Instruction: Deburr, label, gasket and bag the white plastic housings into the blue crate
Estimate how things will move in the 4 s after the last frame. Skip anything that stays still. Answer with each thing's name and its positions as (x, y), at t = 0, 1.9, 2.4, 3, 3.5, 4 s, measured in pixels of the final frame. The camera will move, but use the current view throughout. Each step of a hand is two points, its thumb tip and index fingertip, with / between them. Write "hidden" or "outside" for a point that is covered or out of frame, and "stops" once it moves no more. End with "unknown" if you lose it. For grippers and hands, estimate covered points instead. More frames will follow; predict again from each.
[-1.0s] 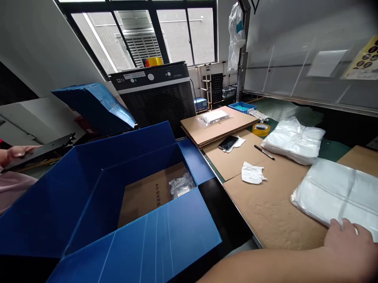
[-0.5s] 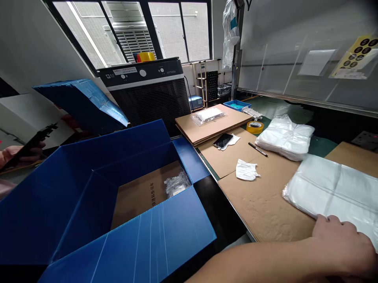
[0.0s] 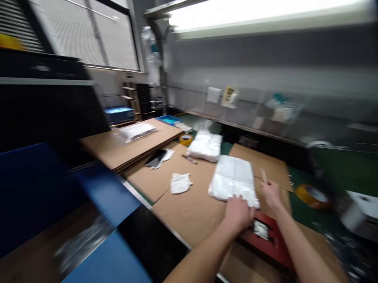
craft knife with cream handle: (265, 178) hidden hidden outside outside outside
left hand: (256, 209)/(247, 207) (256, 203)/(250, 206) (255, 201)/(252, 197) outside/(220, 282) outside outside

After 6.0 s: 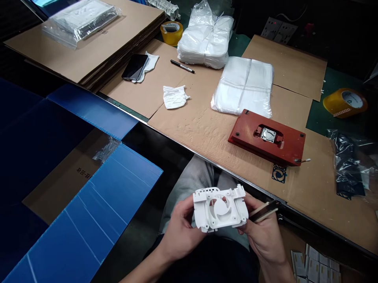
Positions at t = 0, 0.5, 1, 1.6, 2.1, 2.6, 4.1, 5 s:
white plastic housing: (220, 208) (215, 212) (204, 210) (173, 180) (170, 181) (167, 182) (170, 180) hidden
craft knife with cream handle: (262, 211) (255, 200) (243, 198) (249, 204) (244, 226) (250, 216) (240, 208) (238, 214)
left hand: (220, 227)/(218, 217) (212, 209)/(204, 180) (199, 189)/(201, 178) (141, 177)/(180, 157) unknown
right hand: (237, 223)/(231, 196) (228, 204)/(228, 192) (227, 197)/(223, 188) (252, 220)/(246, 197) (252, 241)/(233, 216) (241, 225)/(233, 202) (238, 206)/(230, 193) (253, 229)/(229, 205)

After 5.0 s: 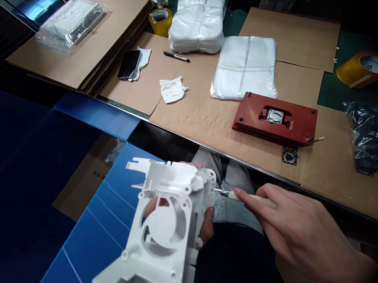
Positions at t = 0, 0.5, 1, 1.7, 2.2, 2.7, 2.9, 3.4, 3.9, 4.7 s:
white plastic housing: hidden hidden (169, 189) (184, 178) (212, 189) (218, 195) (218, 195) (216, 194) (207, 187) (175, 166)
craft knife with cream handle: (247, 198) (247, 195) (245, 195) (252, 191) (245, 193) (233, 188) (233, 190) (238, 186) (244, 173) (245, 185)
right hand: (264, 211)/(236, 190) (262, 206)/(237, 188) (261, 206)/(239, 192) (262, 195)/(250, 191) (258, 194)/(239, 188) (236, 269)/(205, 228) (234, 266)/(206, 229) (235, 258)/(215, 225) (234, 175)/(227, 162) (231, 194)/(232, 171)

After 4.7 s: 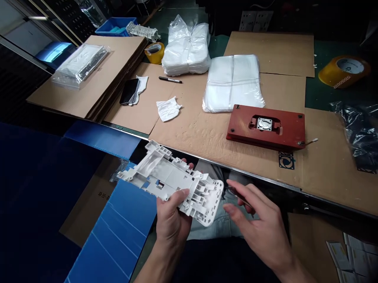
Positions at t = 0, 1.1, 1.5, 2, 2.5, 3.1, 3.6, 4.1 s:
white plastic housing: (172, 182) (165, 185) (163, 185) (159, 185) (158, 182) (193, 197) (204, 234) (208, 242)
craft knife with cream handle: (240, 197) (237, 202) (235, 205) (233, 205) (238, 219) (255, 203) (277, 185) (269, 181)
left hand: (190, 186)/(171, 163) (190, 189)/(163, 166) (188, 191)/(163, 168) (186, 191)/(161, 168) (184, 185)/(157, 165) (170, 181)/(184, 172) (178, 186)/(222, 204) (186, 190)/(236, 231)
right hand: (226, 207)/(227, 183) (222, 208)/(223, 187) (222, 209)/(222, 192) (215, 221)/(221, 193) (226, 228)/(221, 206) (241, 203)/(246, 203) (248, 204)/(239, 178) (240, 216)/(231, 186)

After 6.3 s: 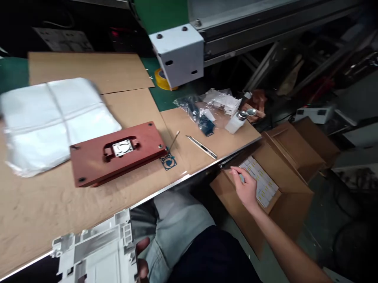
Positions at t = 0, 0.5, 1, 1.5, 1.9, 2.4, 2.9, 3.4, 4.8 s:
silvery plate with yellow strips: hidden hidden hidden outside outside (125, 279) outside outside outside
right hand: (232, 170)/(229, 168) (238, 171)/(239, 169) unknown

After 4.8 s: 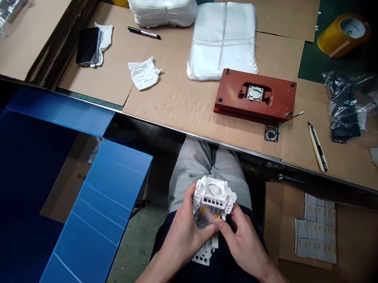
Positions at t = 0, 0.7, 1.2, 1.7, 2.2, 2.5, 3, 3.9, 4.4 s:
white plastic housing: (211, 214) (201, 210) (202, 193) (204, 189) (202, 188) (201, 176) stops
silvery plate with yellow strips: (210, 215) (199, 199) (196, 185) (198, 182) (197, 179) hidden hidden hidden hidden
black square fan gasket: (272, 134) (272, 134) (272, 134) (269, 132) (271, 131) (267, 156) (207, 180) stops
left hand: (219, 220)/(201, 185) (214, 206)/(195, 178) (209, 189)/(193, 162) (212, 187)/(197, 159) (211, 182)/(199, 159) (211, 177)/(200, 165) (203, 180)/(195, 177) (202, 180)/(194, 180) (202, 181)/(194, 180)
right hand: (218, 219)/(216, 197) (242, 184)/(234, 168) (275, 130)/(272, 129) (275, 130)/(276, 129) (280, 132)/(282, 135) (274, 163)/(278, 160) (220, 178)/(224, 162) stops

